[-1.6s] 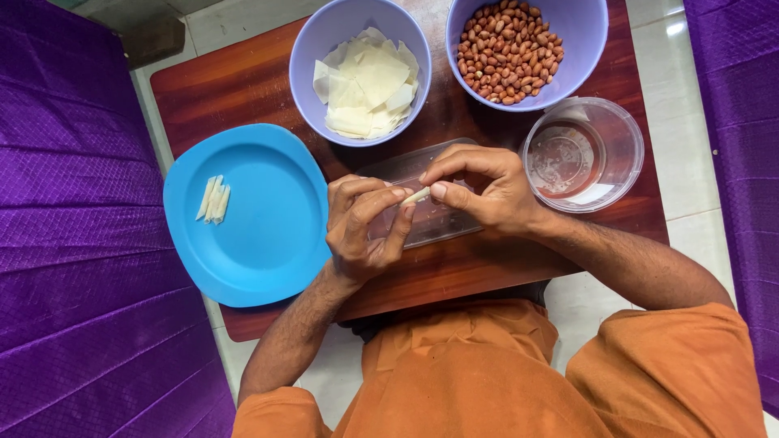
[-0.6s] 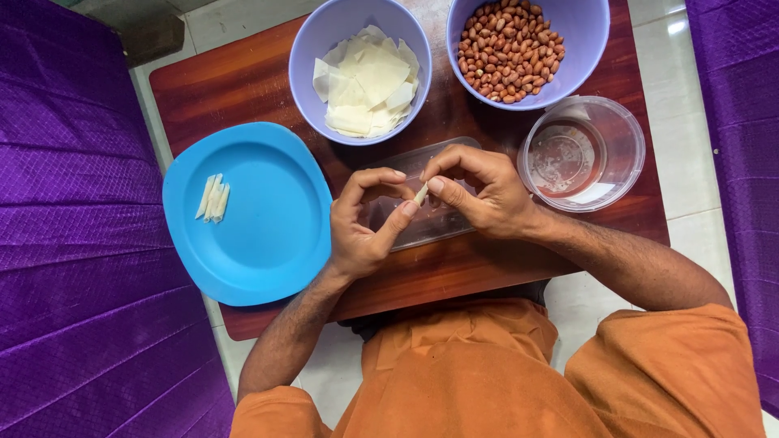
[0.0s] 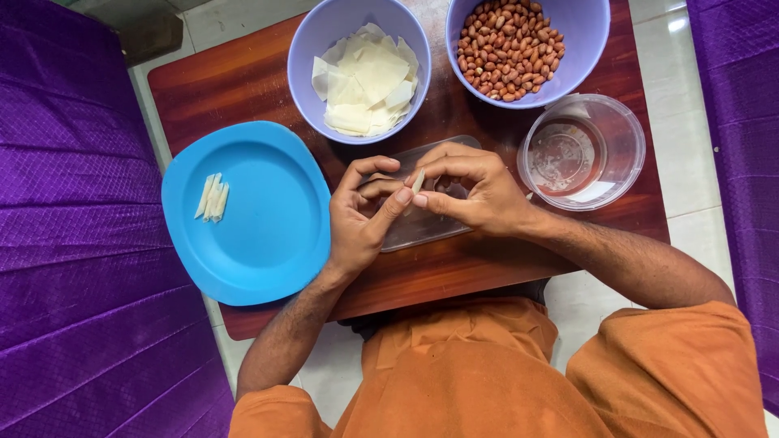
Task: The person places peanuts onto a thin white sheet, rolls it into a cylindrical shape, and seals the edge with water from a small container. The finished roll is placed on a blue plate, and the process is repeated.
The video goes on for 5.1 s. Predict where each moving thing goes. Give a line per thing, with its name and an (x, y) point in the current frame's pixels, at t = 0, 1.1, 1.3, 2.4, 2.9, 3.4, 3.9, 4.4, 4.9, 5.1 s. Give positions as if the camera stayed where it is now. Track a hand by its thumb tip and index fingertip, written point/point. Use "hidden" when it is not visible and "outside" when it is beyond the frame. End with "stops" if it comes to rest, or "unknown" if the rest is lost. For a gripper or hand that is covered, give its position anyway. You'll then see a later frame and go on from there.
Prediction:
rolled white pastry sheet: (419, 183) (417, 191) (415, 191) (413, 190) (405, 192) (423, 180) (425, 188) stops
left hand: (407, 194)/(394, 167) (421, 210)/(410, 187) (414, 203)/(407, 185) (406, 198)/(396, 185) (407, 195)/(389, 174) (402, 193)/(388, 183) (405, 196)/(397, 191) stops
right hand: (419, 199)/(413, 185) (421, 198)/(418, 177) (422, 199)/(421, 181) (416, 199)/(412, 183) (413, 195)/(411, 191) (430, 185)/(429, 175) (426, 190)/(427, 184) (426, 188)/(426, 188) stops

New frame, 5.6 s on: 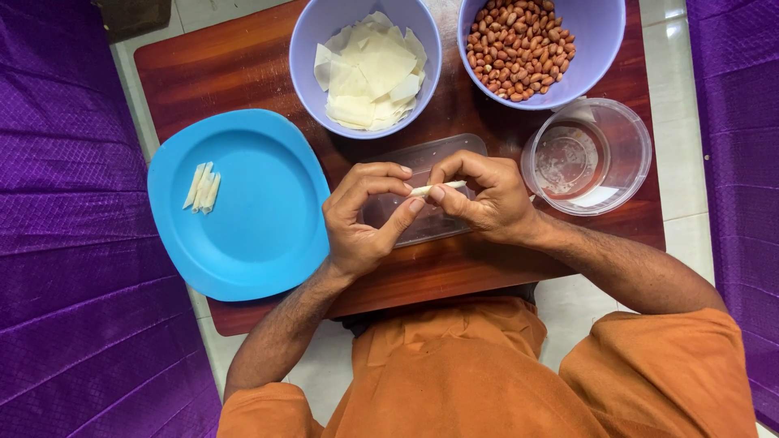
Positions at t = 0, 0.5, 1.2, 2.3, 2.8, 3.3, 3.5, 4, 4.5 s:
rolled white pastry sheet: (436, 187) (411, 187) (415, 189) (406, 186) (409, 189) stops
left hand: (421, 199)/(407, 192) (422, 198)/(403, 176) (421, 198)/(405, 181) (417, 196)/(378, 178) (422, 200)/(390, 175) (423, 196)/(403, 177) (421, 198)/(402, 173) (424, 200)/(402, 169) (422, 201)/(400, 177)
right hand: (433, 190)/(434, 190) (427, 187)/(423, 176) (429, 191)/(428, 177) (428, 193)/(426, 182) (427, 191)/(425, 180) (425, 196)/(426, 168) stops

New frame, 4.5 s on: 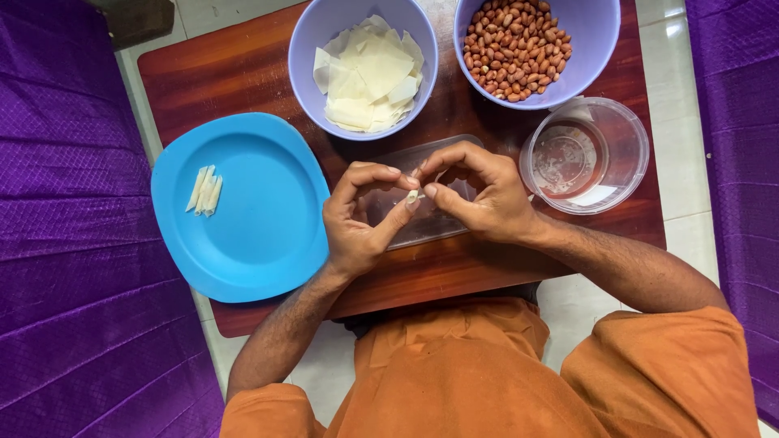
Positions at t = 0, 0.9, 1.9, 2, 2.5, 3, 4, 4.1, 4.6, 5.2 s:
rolled white pastry sheet: (414, 191) (415, 200) (395, 178) (399, 179) (401, 180) (400, 177) (411, 184) stops
left hand: (421, 201)/(398, 177) (422, 201)/(409, 184) (390, 183)/(376, 149) (394, 185)/(380, 151) (393, 186)/(379, 154) (411, 189)/(391, 156) (422, 196)/(401, 166) (420, 194)/(401, 166) (415, 189)/(403, 172) (416, 191)/(400, 161)
right hand: (426, 188)/(424, 170) (424, 201)/(424, 199) (419, 198)/(425, 175) (418, 198)/(426, 179) (425, 189)/(430, 183) (418, 188)/(413, 181) (424, 176)/(418, 173) (421, 176)/(418, 171) (421, 182)/(417, 177) (426, 194)/(417, 183)

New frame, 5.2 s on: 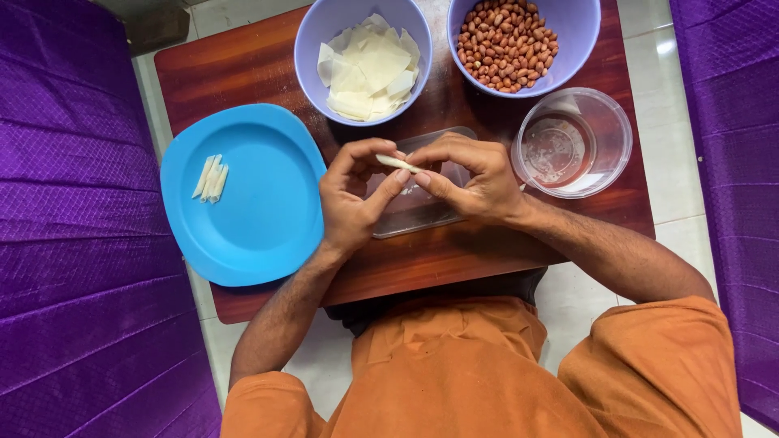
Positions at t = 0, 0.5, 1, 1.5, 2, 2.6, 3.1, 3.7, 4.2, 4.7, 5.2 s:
rolled white pastry sheet: (399, 164) (401, 166) (410, 196) (405, 166) (397, 176) (326, 233) (215, 217) (217, 212) (220, 210) (217, 213) (210, 213)
left hand: (410, 174)/(395, 145) (399, 173)/(384, 131) (401, 182)/(400, 142) (411, 179)/(396, 145) (397, 187)/(397, 180) (324, 238)/(321, 236) (208, 225)/(199, 224) (209, 226)/(202, 225) (215, 229)/(205, 234) (210, 228)/(202, 234) (203, 226)/(189, 223)
right hand: (418, 173)/(410, 164) (423, 166)/(411, 164) (416, 181)/(400, 172) (419, 163)/(412, 157) (408, 182)/(406, 172) (341, 234)/(332, 230) (233, 206)/(229, 205) (233, 197)/(230, 197) (239, 194)/(226, 190) (235, 195)/(224, 195) (224, 196)/(209, 193)

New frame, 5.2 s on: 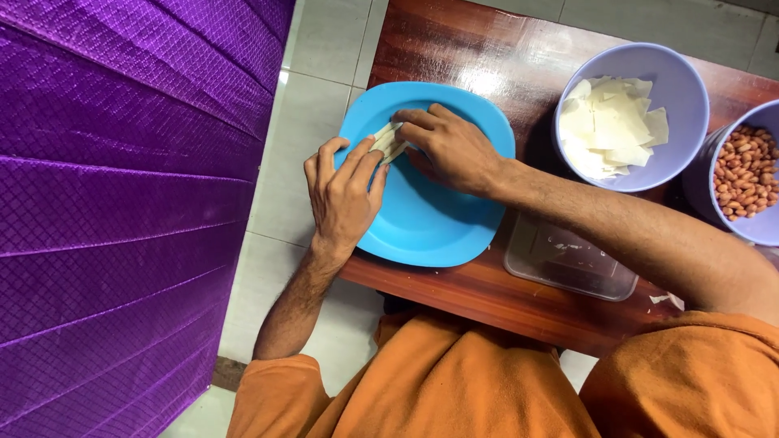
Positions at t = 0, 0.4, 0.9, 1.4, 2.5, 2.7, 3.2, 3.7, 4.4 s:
rolled white pastry sheet: (394, 153) (394, 155) (394, 157) (421, 149) stops
thin white pastry sheet: hidden hidden hidden hidden hidden hidden (692, 120) (685, 115) (712, 104)
left hand: (383, 161)/(380, 153) (385, 161)/(379, 155) (386, 164)/(380, 155) (416, 172)/(410, 162) (590, 135)/(608, 122) (594, 125)/(609, 116) (654, 105)/(668, 104) (668, 113)/(695, 99) (695, 125)/(760, 64)
right hand: (414, 147)/(409, 137) (413, 147)/(410, 140) (412, 148)/(408, 142) (449, 172)/(449, 167) (662, 136)/(672, 144) (661, 133)/(666, 139) (733, 139)/(740, 98) (735, 139)/(738, 97) (671, 161)/(707, 99)

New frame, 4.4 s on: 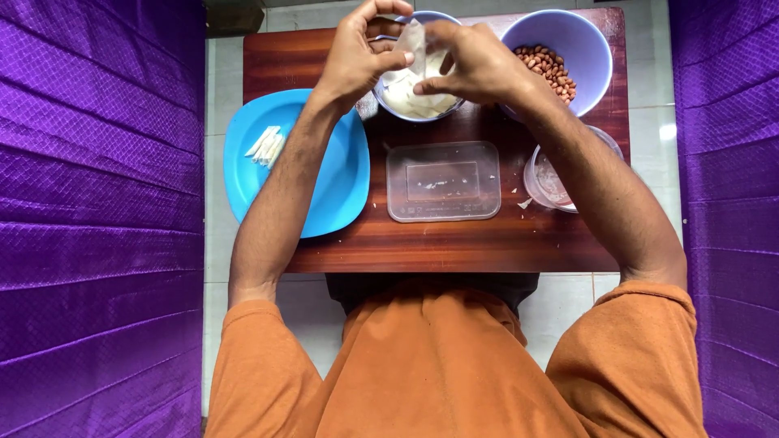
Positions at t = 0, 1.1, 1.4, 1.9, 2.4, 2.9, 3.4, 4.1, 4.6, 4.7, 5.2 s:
thin white pastry sheet: (411, 46) (426, 137) (436, 154) (436, 179) (433, 179) (443, 168) (437, 177) (441, 166) (448, 161) stops
left hand: (410, 63)/(409, 12) (428, 171)/(411, 139) (430, 168)/(418, 149) (424, 184)/(408, 150) (420, 170)/(416, 151) (435, 173)/(424, 135) (425, 172)/(436, 180) (434, 180)/(439, 159) (433, 179)/(440, 174) stops
right hand: (422, 92)/(414, 45) (450, 148)/(448, 127) (447, 167)/(470, 103) (441, 185)/(444, 174) (436, 188)/(432, 173) (451, 160)/(448, 151) (447, 173)/(443, 162) (446, 166)/(449, 144) stops

